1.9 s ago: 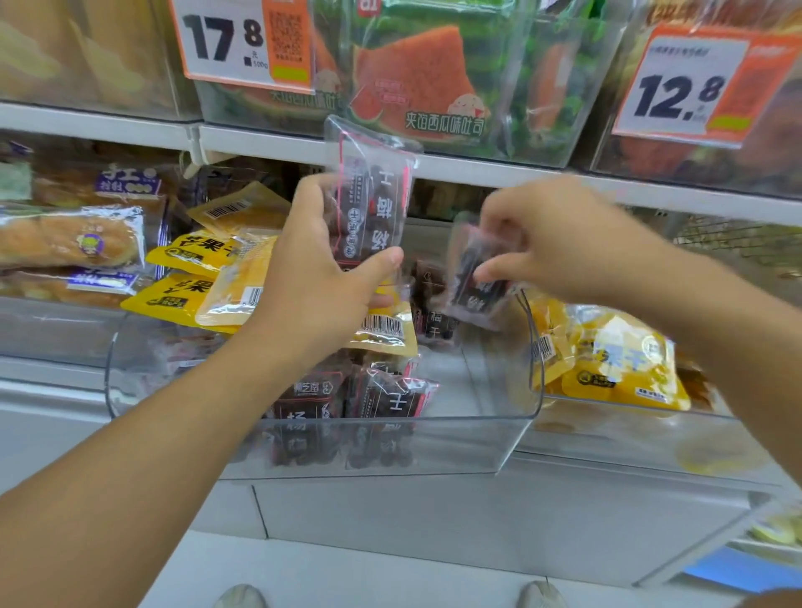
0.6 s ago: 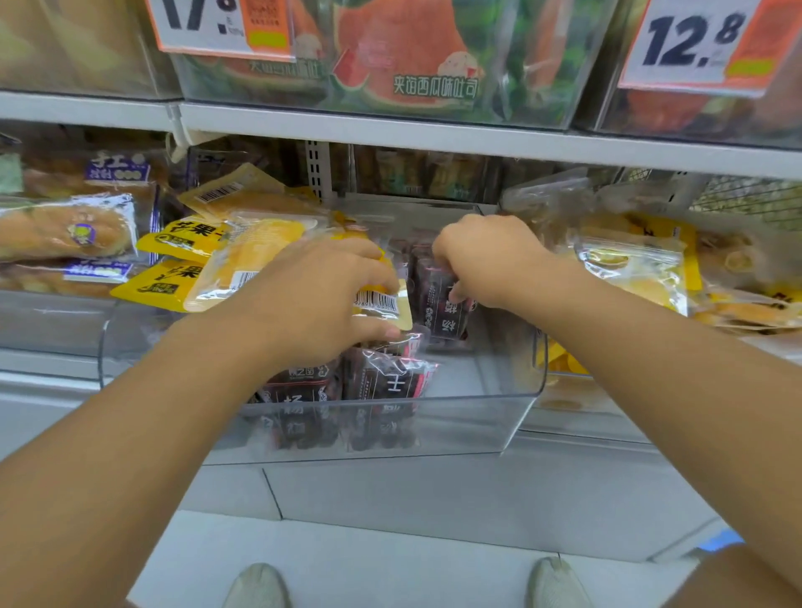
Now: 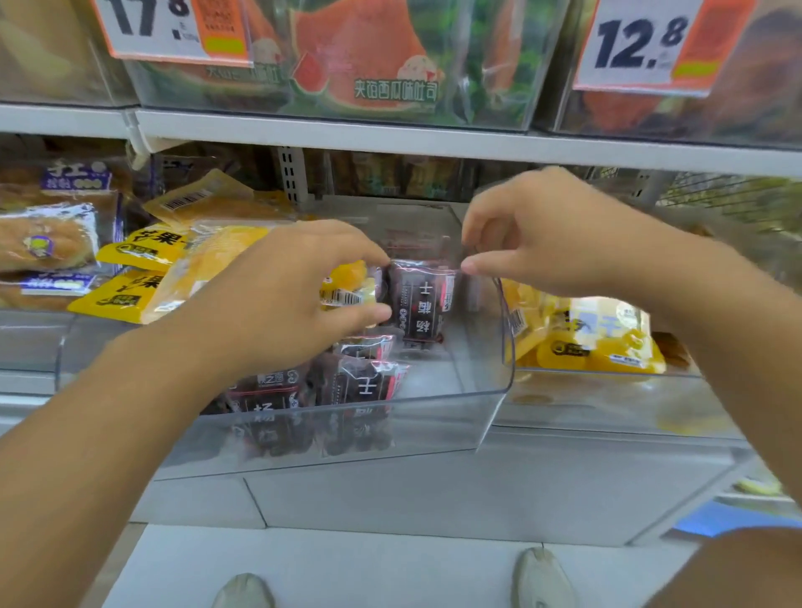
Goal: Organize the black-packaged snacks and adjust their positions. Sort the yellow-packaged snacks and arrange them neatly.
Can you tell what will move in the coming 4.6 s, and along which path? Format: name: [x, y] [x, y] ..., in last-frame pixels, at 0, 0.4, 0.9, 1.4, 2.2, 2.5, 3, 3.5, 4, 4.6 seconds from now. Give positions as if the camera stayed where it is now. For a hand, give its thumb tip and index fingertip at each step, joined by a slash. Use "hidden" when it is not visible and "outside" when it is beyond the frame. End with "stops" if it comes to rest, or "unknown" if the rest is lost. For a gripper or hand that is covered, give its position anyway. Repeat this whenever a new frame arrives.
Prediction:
bunch of yellow dried mango packets: [601, 332] [601, 332] [613, 301] [588, 314] [662, 305] [708, 299] [744, 326] [629, 280] [384, 214] [327, 247]
bunch of yellow dried mango packets: hidden [524, 293] [546, 286] [548, 278] [516, 259] [546, 293] [543, 290] [446, 219] [239, 201] [203, 210]
left hand: [391, 308]/[387, 258] [582, 343]/[528, 290] [566, 297]/[549, 230] [553, 298]/[559, 213] [486, 224]/[490, 195] [518, 284]/[509, 229] [529, 279]/[507, 212] [412, 214]/[385, 194] [211, 207]/[191, 191] [234, 215]/[134, 197]
right hand: [458, 272]/[469, 257] [600, 233]/[645, 224] [590, 270]/[588, 261] [569, 286]/[566, 271] [654, 288]/[629, 288] [708, 283]/[682, 285] [710, 311]/[670, 318] [623, 275]/[581, 277] [419, 216]/[388, 208] [322, 181]/[386, 205]

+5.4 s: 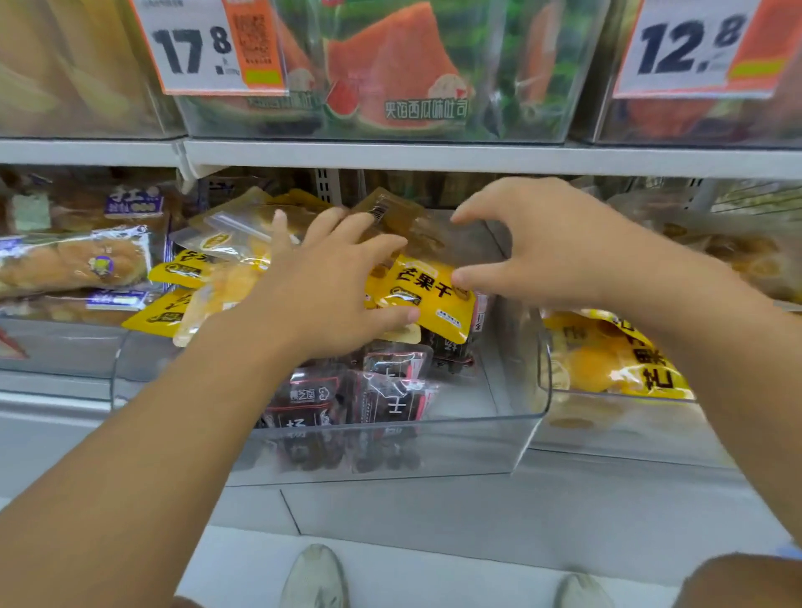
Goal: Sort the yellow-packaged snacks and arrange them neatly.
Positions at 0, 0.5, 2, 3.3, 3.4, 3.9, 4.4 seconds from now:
bunch of yellow dried mango packets: [424, 288] [460, 309] hidden hidden hidden hidden hidden
yellow dried mango packet: hidden hidden [490, 224] [504, 249] [520, 250] [560, 231] [560, 231]
black snack packet: hidden [690, 255] [690, 255] hidden hidden [682, 260] [703, 201]
left hand: [425, 308]/[406, 234] [467, 387]/[434, 274] [462, 264]/[435, 214] [466, 314]/[455, 221] [481, 315]/[464, 215] [508, 306]/[545, 240] [489, 298]/[501, 226]
right hand: [442, 278]/[457, 234] [508, 305]/[515, 273] [480, 197]/[483, 196] [571, 258]/[576, 245] [640, 241]/[650, 223] [699, 252]/[688, 260] [775, 157]/[786, 166]

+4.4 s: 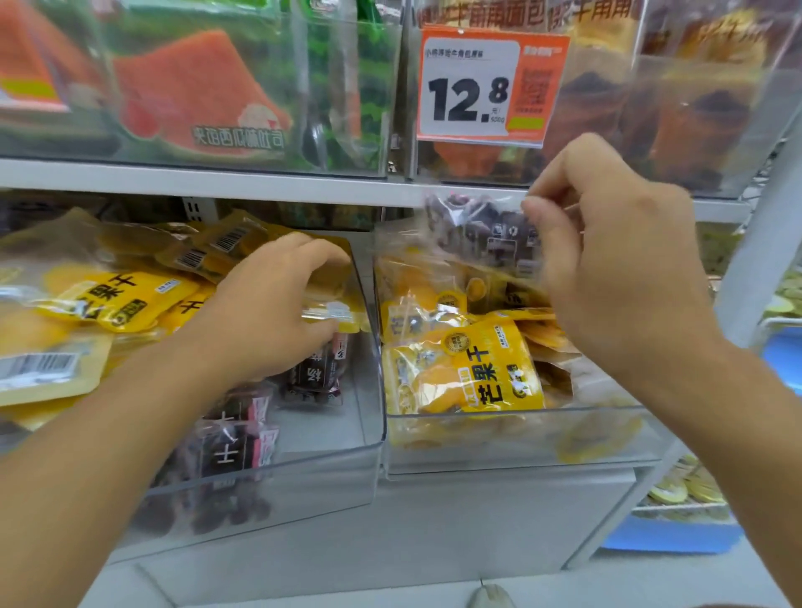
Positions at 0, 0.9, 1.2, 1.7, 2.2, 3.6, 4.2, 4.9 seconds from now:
yellow dried mango packet: [332, 286] [332, 286] [332, 286] [332, 286] [332, 286] [294, 271] [320, 271] [320, 271]
black snack packet: [485, 236] [301, 359] [299, 357] [277, 333] [285, 382] [347, 323] stops
left hand: [339, 326]/[348, 254] [292, 329]/[321, 304] [284, 317]/[288, 277] [273, 371]/[288, 317] [274, 366]/[287, 311] [310, 377]/[274, 270] [354, 321]/[332, 251] [493, 414]/[477, 304]
right hand: [533, 200]/[541, 208] [317, 389]/[312, 251] [292, 367]/[326, 303] [278, 333]/[325, 277] [304, 360]/[296, 340] [335, 350]/[318, 271] [424, 295]/[438, 285] [502, 418]/[485, 358]

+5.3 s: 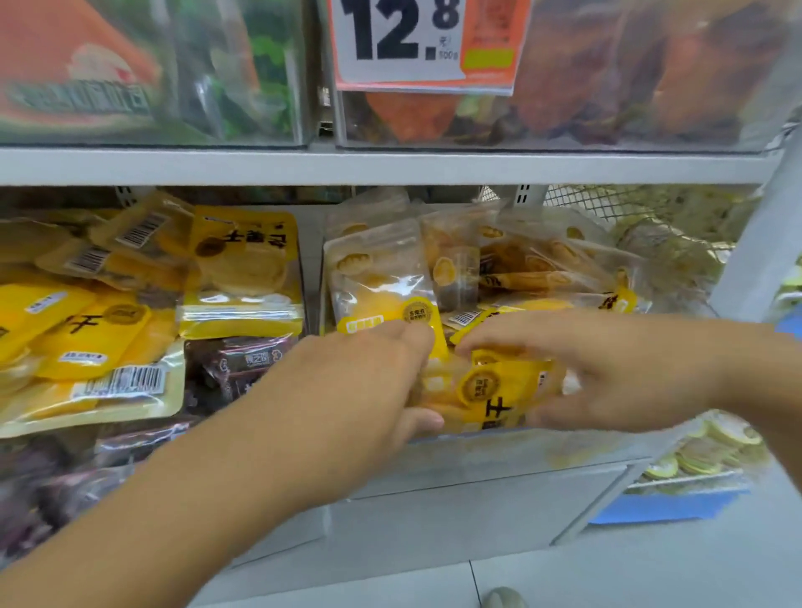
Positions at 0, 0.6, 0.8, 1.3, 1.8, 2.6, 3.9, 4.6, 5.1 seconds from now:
yellow dried mango packet: [482, 389] [480, 415] stops
black snack packet: hidden hidden hidden [466, 283] [468, 285] [463, 328] [458, 314] [422, 300] outside
black snack packet: hidden hidden hidden hidden hidden hidden [526, 261] [554, 299] [278, 288]
left hand: [465, 414]/[414, 374] [447, 297]/[416, 339] [453, 299]/[449, 234] [469, 331]/[460, 320] [457, 336]/[457, 346] [439, 342]/[456, 305] [426, 333]/[449, 304] [440, 330]/[437, 293] [46, 353]/[46, 306]
right hand: [517, 423]/[457, 363] [512, 258]/[514, 275] [488, 272]/[478, 262] [505, 262]/[498, 249] [500, 262]/[493, 269] [496, 252]/[485, 283] [590, 284]/[585, 293] [561, 315]/[564, 318] [275, 268]/[302, 276]

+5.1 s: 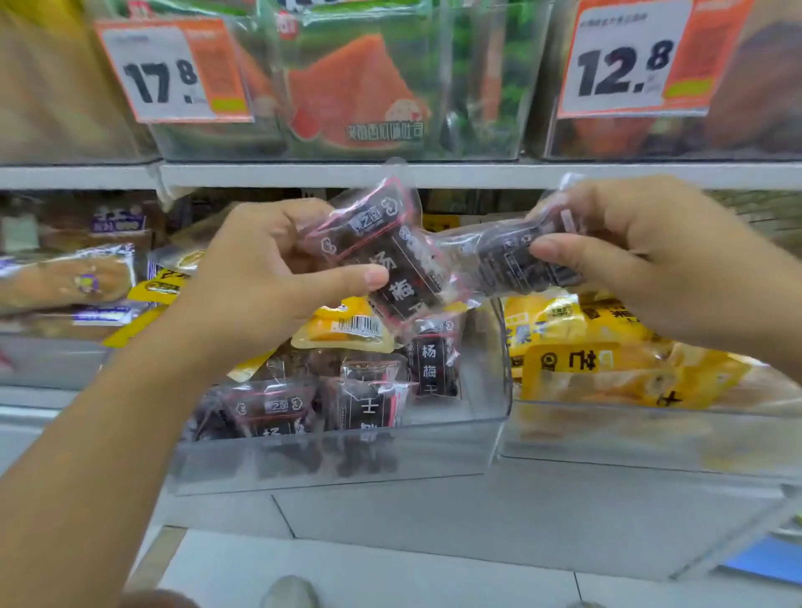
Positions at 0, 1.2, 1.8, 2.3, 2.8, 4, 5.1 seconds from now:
black snack packet: [382, 257] [431, 351] [419, 327] stops
black snack packet: [516, 255] [434, 331] hidden hidden hidden hidden hidden
black snack packet: hidden [705, 314] [714, 308] [719, 306] [581, 226] [434, 407] [447, 414]
left hand: [391, 280]/[378, 256] [432, 384]/[411, 318] [509, 328]/[472, 317] [635, 349]/[629, 309] [629, 300]/[616, 296] [375, 416]/[364, 384] [500, 309]/[456, 326]
right hand: [526, 238]/[529, 249] [433, 372]/[453, 337] [552, 265]/[569, 258] [765, 307]/[745, 305] [650, 228]/[656, 234] [423, 399]/[428, 386] [527, 305]/[534, 301]

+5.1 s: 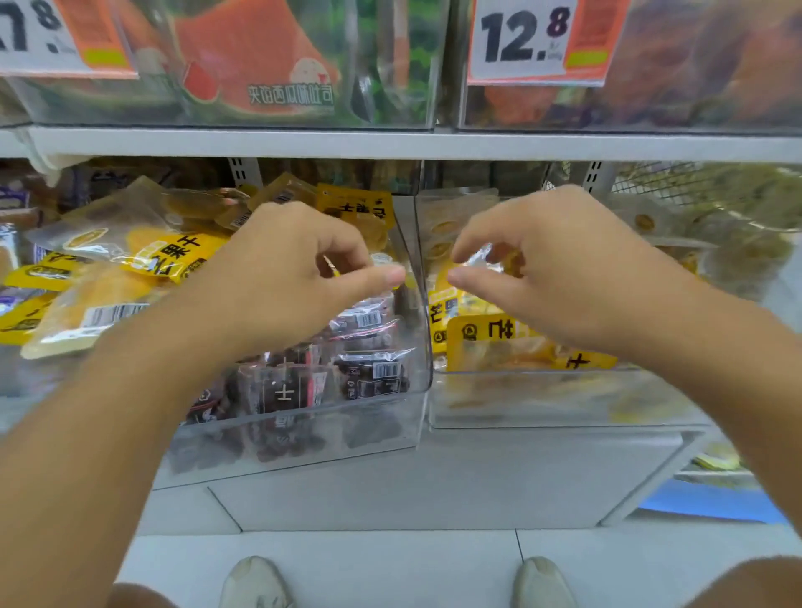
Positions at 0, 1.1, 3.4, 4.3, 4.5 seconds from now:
stack of yellow dried mango packets: [466, 270] [504, 280] [527, 276] [506, 286] [572, 290]
yellow dried mango packet: hidden [476, 213] [476, 213] [476, 213] [505, 243]
left hand: [412, 279]/[373, 299] [496, 268]/[477, 264] [502, 251]/[468, 299] [484, 268]/[481, 229] [503, 291]/[464, 190]
right hand: [442, 275]/[452, 271] [547, 276]/[541, 279] [495, 275]/[470, 270] [490, 297]/[507, 283] [531, 238]/[544, 235]

